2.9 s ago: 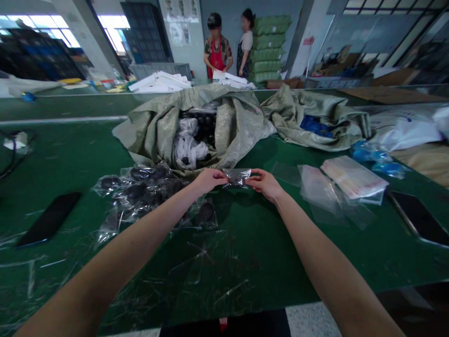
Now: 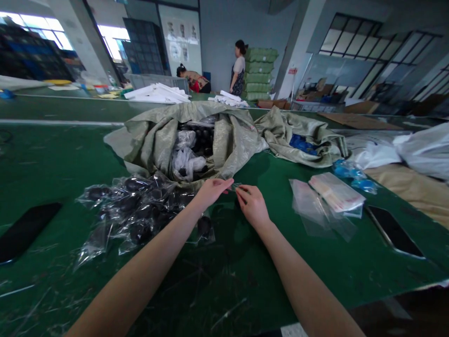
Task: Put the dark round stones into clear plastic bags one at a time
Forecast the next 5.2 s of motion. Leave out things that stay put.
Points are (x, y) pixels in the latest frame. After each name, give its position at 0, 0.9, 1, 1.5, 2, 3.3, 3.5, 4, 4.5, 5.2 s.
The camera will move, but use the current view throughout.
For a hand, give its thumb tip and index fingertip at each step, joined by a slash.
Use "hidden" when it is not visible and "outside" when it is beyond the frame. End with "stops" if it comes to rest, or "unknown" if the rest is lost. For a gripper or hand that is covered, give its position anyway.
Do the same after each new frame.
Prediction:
clear plastic bag: (234, 187) (240, 184) (243, 183) (242, 185) (240, 183) (240, 188) (240, 188) (241, 188) (239, 188) (236, 188)
left hand: (233, 182)/(232, 188) (228, 192)/(235, 185) (225, 203)/(239, 187) (234, 177)/(240, 185) (240, 188)/(241, 187) (235, 189)/(232, 196) (233, 190)/(231, 196) (240, 191)/(232, 191) (239, 192)/(234, 189) (233, 193)/(232, 191)
right hand: (239, 194)/(233, 190) (248, 187)/(243, 186) (250, 186)/(245, 185) (248, 188)/(244, 185) (242, 191)/(237, 186) (250, 192)/(250, 198) (251, 192)/(251, 198) (250, 193)/(249, 199) (248, 194)/(248, 200) (246, 194)/(247, 201)

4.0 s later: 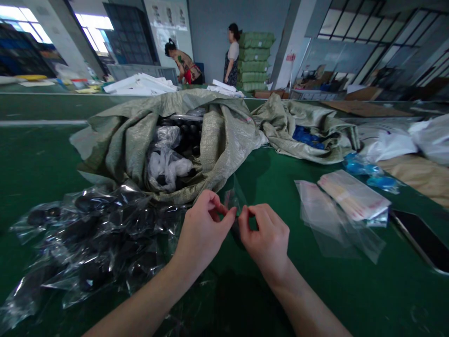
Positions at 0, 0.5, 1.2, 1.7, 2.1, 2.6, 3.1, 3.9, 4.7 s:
dark round stone: (236, 227) (236, 227) (236, 227) (236, 227) (236, 227) (236, 227) (241, 212) (235, 215) (231, 218)
clear plastic bag: (235, 198) (233, 199) (229, 200) (233, 200) (232, 202) (224, 200) (224, 197) (223, 204) (227, 210)
left hand: (233, 209)/(221, 210) (232, 209)/(224, 204) (224, 211)/(221, 209) (223, 214)/(221, 195) (222, 207)/(220, 208) (219, 203)/(216, 205) (221, 205)/(218, 206) (223, 210)/(223, 210) (221, 203)/(220, 205)
right hand: (246, 210)/(246, 219) (244, 212)/(244, 220) (242, 213)/(242, 223) (247, 213)/(247, 223) (247, 207)/(247, 218) (239, 211)/(238, 208) (246, 215)/(248, 205) (234, 228)/(246, 201) (225, 232)/(237, 211)

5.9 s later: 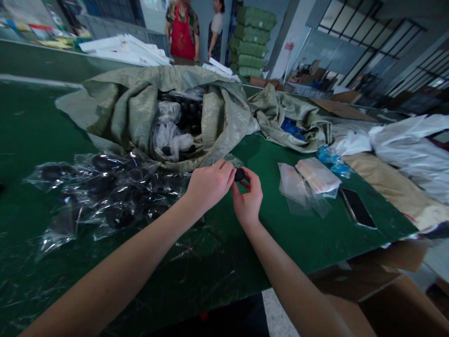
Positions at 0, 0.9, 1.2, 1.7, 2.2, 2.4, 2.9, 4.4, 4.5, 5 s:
dark round stone: (239, 175) (238, 177) (233, 171) (227, 170) (227, 170) (225, 172) (222, 184) (228, 187) (225, 187) (220, 184)
clear plastic bag: (234, 166) (233, 165) (230, 165) (225, 169) (226, 169) (225, 171) (221, 179) (231, 180) (228, 181) (223, 178)
left hand: (234, 171)/(228, 172) (235, 174)/(232, 175) (227, 170)/(226, 164) (219, 162)/(218, 166) (218, 163)/(217, 166) (216, 161)/(216, 166) (220, 162)/(219, 169) (230, 174)/(227, 178) (227, 175)/(224, 178) (220, 171)/(218, 174)
right hand: (234, 181)/(241, 167) (233, 179)/(240, 171) (231, 178)/(237, 168) (230, 176)/(234, 164) (237, 170)/(243, 158) (237, 168)/(242, 156) (234, 176)/(239, 165) (248, 165)/(246, 172) (244, 166)/(241, 171) (236, 172)/(235, 171)

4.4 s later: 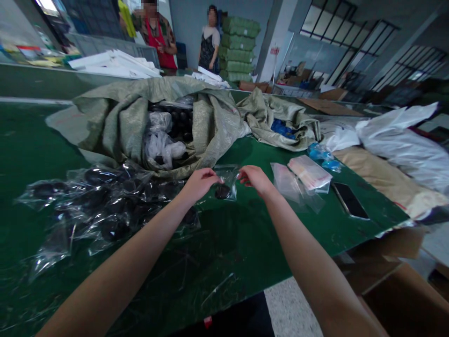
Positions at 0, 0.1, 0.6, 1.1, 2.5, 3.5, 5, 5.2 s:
dark round stone: (222, 191) (219, 191) (214, 188) (212, 187) (219, 194) (218, 186) stops
clear plastic bag: (224, 183) (221, 185) (217, 183) (216, 180) (221, 190) (219, 182) (218, 183) (218, 185)
left hand: (222, 178)/(220, 182) (220, 178)/(217, 182) (213, 176)/(212, 179) (210, 175)/(209, 177) (229, 174)/(226, 175) (181, 144)/(176, 152) (208, 178)/(208, 176) (207, 179)/(207, 178)
right hand: (240, 168)/(239, 175) (236, 169)/(234, 174) (229, 176)/(228, 175) (224, 175)/(225, 176) (232, 175)/(224, 173) (232, 172)/(229, 172) (228, 179)/(228, 176) (229, 179)/(228, 177)

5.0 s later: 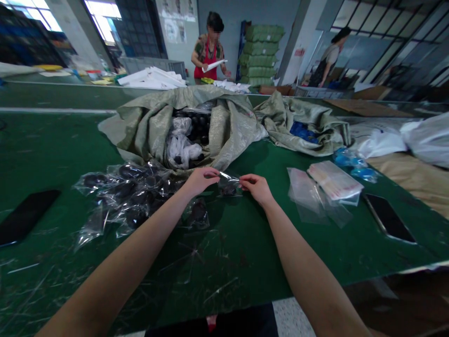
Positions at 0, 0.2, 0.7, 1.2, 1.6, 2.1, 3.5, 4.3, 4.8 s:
left hand: (220, 180)/(220, 177) (219, 180)/(219, 180) (221, 182)/(223, 183) (221, 184)/(222, 182) (221, 187)/(222, 184) (222, 188)/(221, 185) (228, 187)/(222, 187) (224, 186)/(223, 186) (172, 210)/(183, 201)
right hand: (240, 182)/(240, 179) (241, 182)/(240, 179) (240, 181)/(241, 180) (241, 182)/(240, 179) (246, 178)/(243, 179) (238, 185)/(238, 178) (239, 178)/(241, 174) (236, 182)/(235, 184) (200, 204)/(205, 188)

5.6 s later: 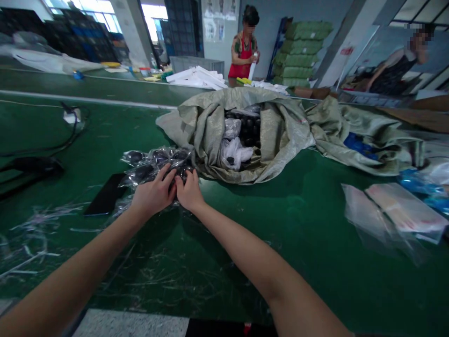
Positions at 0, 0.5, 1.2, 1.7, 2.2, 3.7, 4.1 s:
pile of bagged stones: (156, 175) (145, 180) (146, 179) (142, 177) stops
black smartphone: (107, 195) (107, 195) (107, 195) (107, 195) (107, 195) (74, 193) (60, 192)
left hand: (178, 186)/(177, 170) (182, 188)/(178, 173) (130, 188)/(143, 178) (108, 185)/(150, 174) (81, 187)/(127, 172) (115, 167)/(99, 169) (200, 170)/(208, 168)
right hand: (177, 177)/(185, 171) (180, 189)/(177, 179) (166, 217)/(164, 222) (142, 213)/(144, 208) (153, 214)/(149, 220) (164, 202)/(160, 200) (177, 221)/(177, 215)

